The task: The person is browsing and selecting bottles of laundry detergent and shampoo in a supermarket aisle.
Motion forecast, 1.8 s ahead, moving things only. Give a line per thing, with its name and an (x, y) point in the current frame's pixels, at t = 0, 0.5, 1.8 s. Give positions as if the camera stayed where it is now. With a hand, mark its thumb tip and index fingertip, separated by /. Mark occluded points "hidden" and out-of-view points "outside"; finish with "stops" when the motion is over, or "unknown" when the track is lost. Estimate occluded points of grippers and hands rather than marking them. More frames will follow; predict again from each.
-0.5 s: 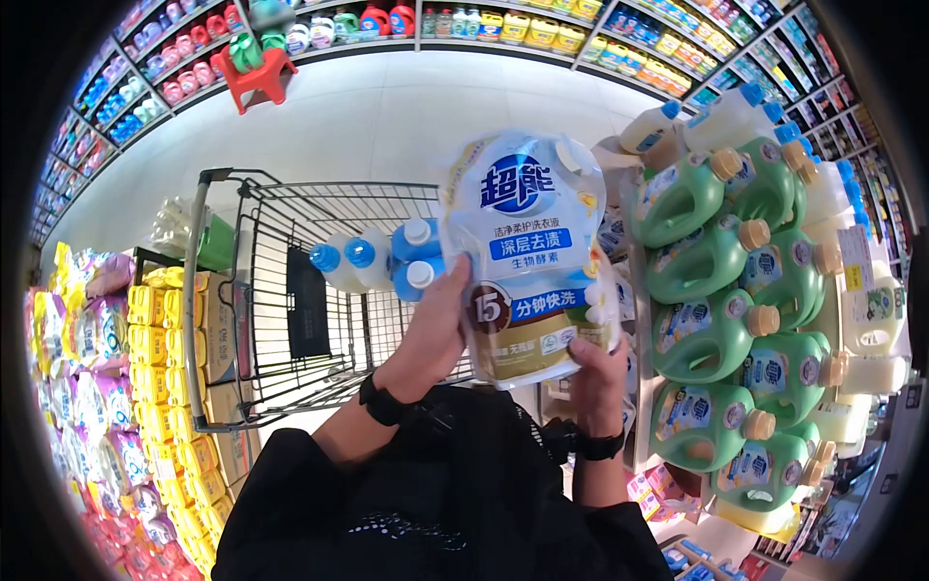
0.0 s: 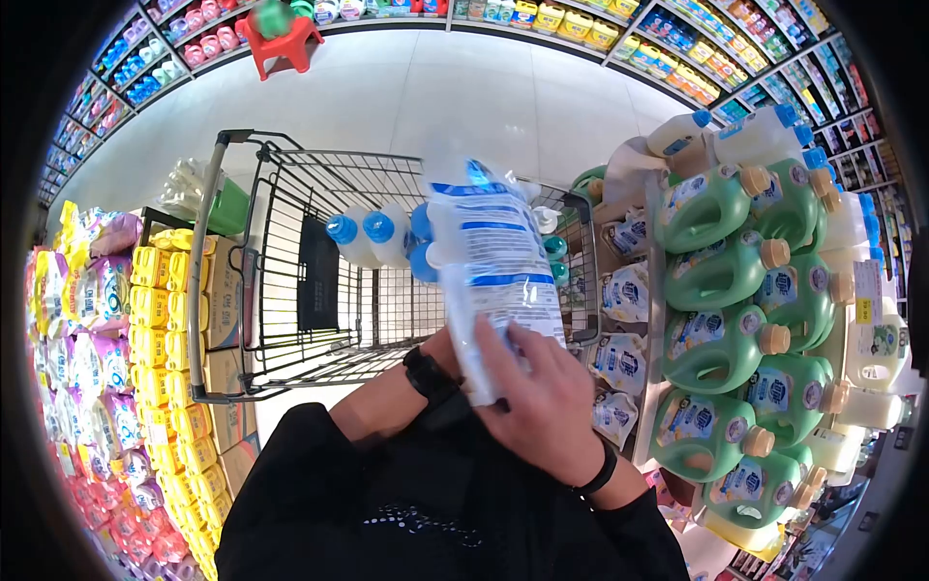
white laundry detergent refill pouch: (493, 276) (471, 255) (543, 290)
left hand: (493, 252)/(535, 253) (524, 257)/(588, 253) (501, 267)/(511, 270)
right hand: (478, 402)/(480, 327) (505, 456)/(496, 411) (556, 353)/(555, 324)

